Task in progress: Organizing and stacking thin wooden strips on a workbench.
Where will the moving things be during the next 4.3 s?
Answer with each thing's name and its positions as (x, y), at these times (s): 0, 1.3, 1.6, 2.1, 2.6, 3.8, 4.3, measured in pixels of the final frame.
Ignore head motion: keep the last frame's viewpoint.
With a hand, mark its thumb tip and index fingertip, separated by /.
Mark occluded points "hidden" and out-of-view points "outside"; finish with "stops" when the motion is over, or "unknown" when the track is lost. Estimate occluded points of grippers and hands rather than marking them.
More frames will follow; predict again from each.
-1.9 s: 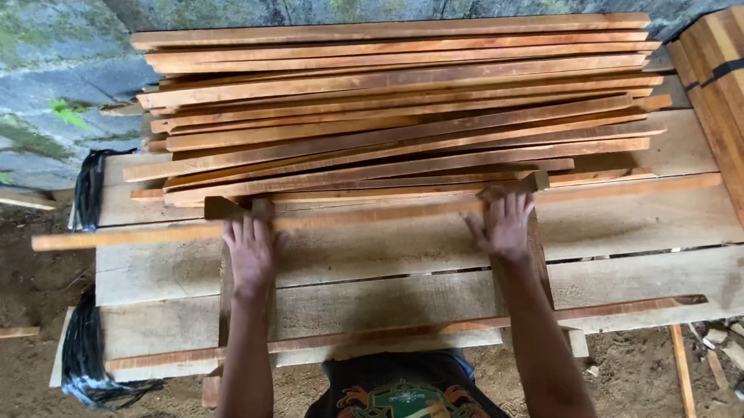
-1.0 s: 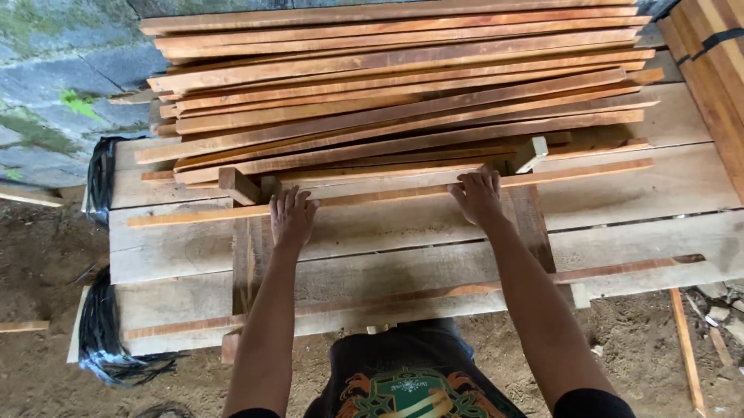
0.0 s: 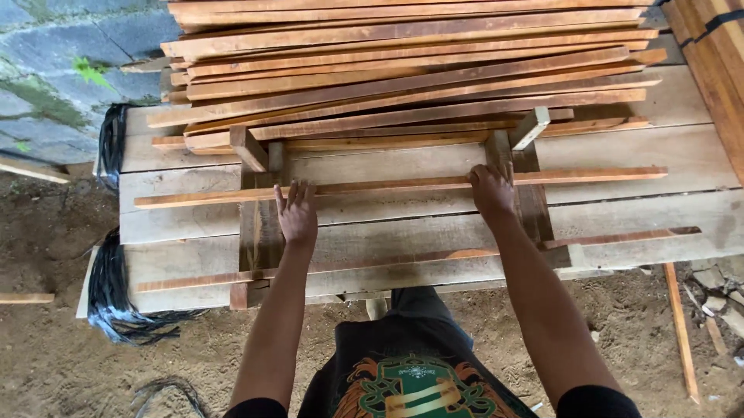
thin orange wooden strip: (399, 185) (398, 205) (399, 218) (397, 226) (399, 241) (398, 248) (394, 242)
left hand: (308, 195)/(313, 184) (311, 218)/(307, 202) (316, 224)/(310, 220) (327, 236)/(317, 225) (324, 229)/(316, 233) (320, 242)/(313, 256) (307, 227)/(304, 239)
right hand: (468, 175)/(473, 175) (460, 204)/(472, 188) (459, 215)/(468, 202) (455, 227)/(462, 212) (459, 215)/(471, 222) (468, 221)/(485, 235) (471, 206)/(481, 218)

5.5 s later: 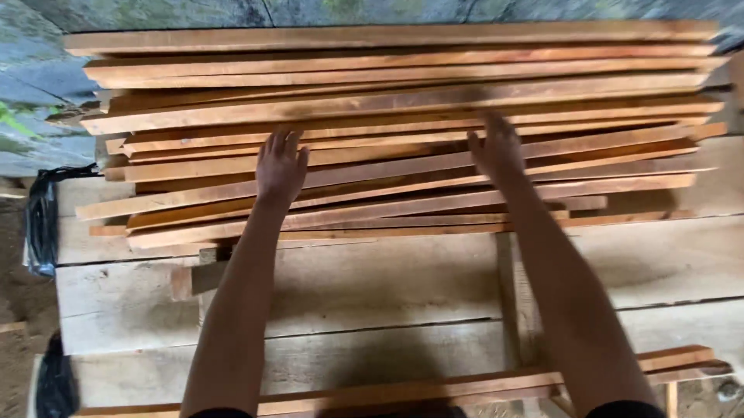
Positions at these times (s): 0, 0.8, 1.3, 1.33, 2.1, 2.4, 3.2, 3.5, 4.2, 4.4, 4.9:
thin orange wooden strip: (418, 123) (418, 133) (418, 149) (415, 153) (398, 264) (396, 262) (403, 266) (412, 274) (409, 295) (409, 296) (404, 301)
left hand: (304, 151)/(302, 132) (316, 151)/(301, 133) (295, 173)/(283, 153) (293, 174)/(280, 156) (292, 291)/(259, 277) (303, 282)/(284, 259) (300, 279)/(289, 261) (302, 291)/(296, 271) (291, 328)/(293, 305) (290, 323)/(293, 311) (303, 340)/(290, 330)
right hand: (470, 134)/(478, 114) (458, 144)/(476, 113) (471, 154)/(490, 137) (471, 158)/(493, 140) (443, 268)/(467, 250) (443, 267)/(453, 246) (449, 265)/(456, 246) (457, 273)/(460, 254) (464, 297)/(469, 280) stops

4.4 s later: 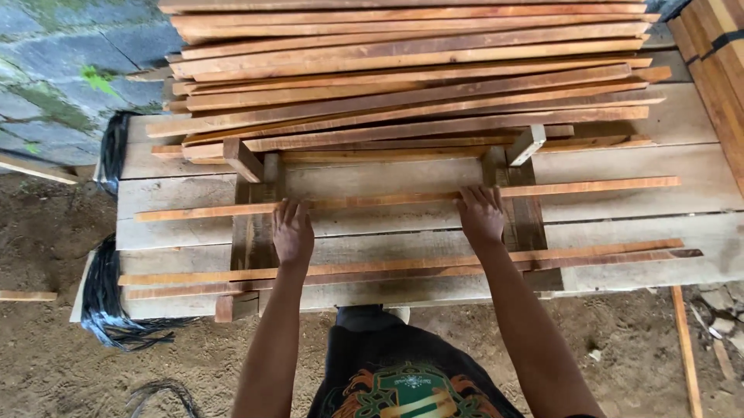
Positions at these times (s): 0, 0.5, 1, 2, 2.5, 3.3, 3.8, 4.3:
thin orange wooden strip: (407, 199) (401, 201) (395, 219) (401, 246) (401, 238) stops
left hand: (305, 217)/(309, 204) (316, 222)/(306, 212) (313, 224)/(309, 218) (315, 228)/(312, 246) (321, 225)/(315, 245) (320, 227)/(313, 247) (323, 235)/(317, 250) (332, 243)/(316, 247)
right hand: (453, 201)/(459, 188) (457, 203)/(459, 195) (450, 220)/(459, 208) (451, 223)/(462, 238) (444, 228)/(464, 244) (450, 221)/(464, 234) (451, 229)/(461, 242) (446, 223)/(460, 235)

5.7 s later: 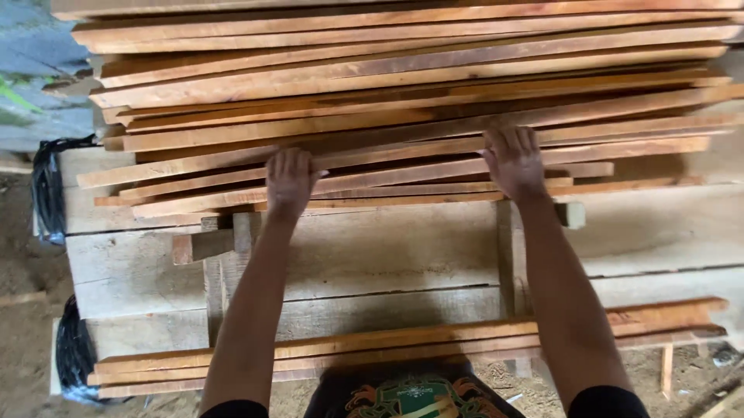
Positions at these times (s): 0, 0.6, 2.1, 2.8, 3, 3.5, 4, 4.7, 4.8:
thin wooden strip with dark middle: (413, 137) (406, 217) (400, 253) (405, 277) (405, 282) (406, 290) (408, 301) (408, 315) (408, 315)
left hand: (325, 168)/(307, 156) (303, 220)/(269, 203) (308, 251)/(300, 230) (306, 287)/(299, 268) (302, 293)/(301, 282) (303, 292)/(301, 274) (306, 284)/(301, 283) (303, 288)/(307, 300) (303, 289)/(307, 302)
right hand: (480, 150)/(484, 130) (492, 205)/(518, 177) (472, 238)/(474, 216) (473, 254)/(480, 244) (480, 262)/(485, 253) (480, 266)/(490, 258) (479, 281)/(492, 283) (472, 280)/(484, 287) (475, 281)/(484, 291)

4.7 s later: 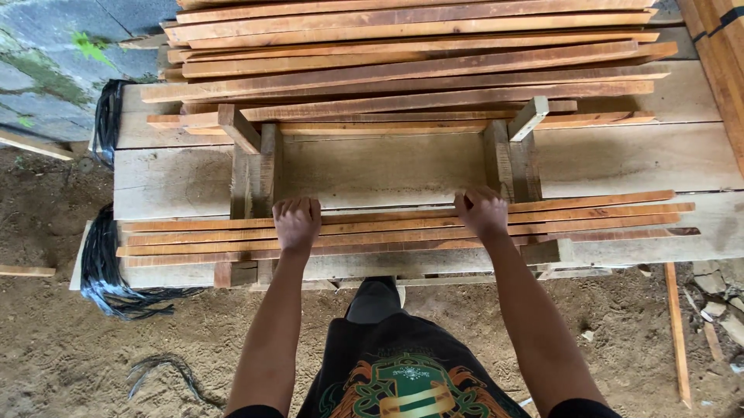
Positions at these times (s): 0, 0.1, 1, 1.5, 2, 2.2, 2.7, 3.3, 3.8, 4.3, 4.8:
thin golden wooden strip: (421, 43) (421, 43) (421, 43) (421, 43) (416, 46) (421, 41) (408, 78) (410, 146) (417, 150) (416, 154) (419, 157)
left hand: (309, 199)/(312, 212) (309, 200)/(312, 213) (319, 159)/(308, 161) (328, 60)/(325, 44) (332, 64)/(320, 42) (336, 57)/(311, 43) (323, 92)/(298, 75) (334, 157)/(316, 140) (333, 153)/(321, 143) (328, 160)/(320, 148) (326, 172)/(320, 155)
right hand: (456, 193)/(466, 200) (459, 193)/(466, 201) (453, 138)/(459, 148) (458, 52)/(462, 35) (457, 58)/(470, 30) (454, 51)/(480, 22) (453, 84)/(483, 56) (437, 152)/(458, 134) (449, 147)/(461, 140) (459, 156)/(463, 141) (466, 162)/(471, 148)

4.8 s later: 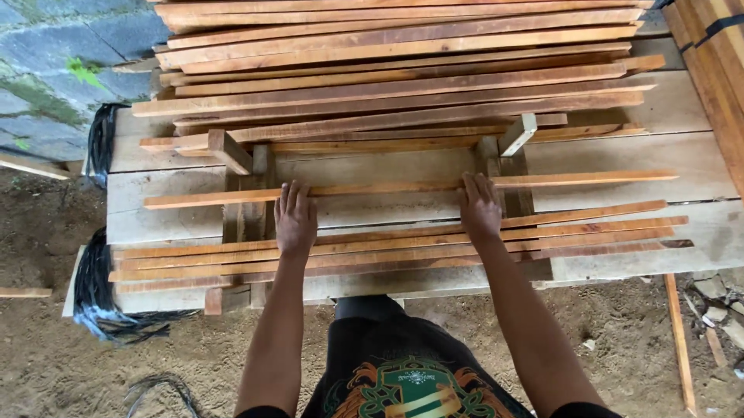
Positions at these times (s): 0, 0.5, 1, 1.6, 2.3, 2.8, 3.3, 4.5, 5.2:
thin golden wooden strip: (409, 186) (409, 196) (409, 208) (407, 218) (414, 216) (407, 218) (407, 223) stops
left hand: (315, 202)/(309, 186) (328, 205)/(311, 200) (325, 213)/(322, 208) (321, 213)/(319, 217) (322, 213)/(317, 216) (315, 216)/(309, 231) (313, 212)/(310, 221) (313, 182)/(304, 203) (307, 51)/(300, 30)
right hand: (457, 189)/(462, 176) (453, 202)/(463, 187) (447, 210)/(456, 203) (450, 207)/(457, 205) (458, 208)/(462, 209) (456, 204)/(471, 212) (454, 203)/(462, 204) (448, 171)/(458, 182) (447, 28)/(449, 5)

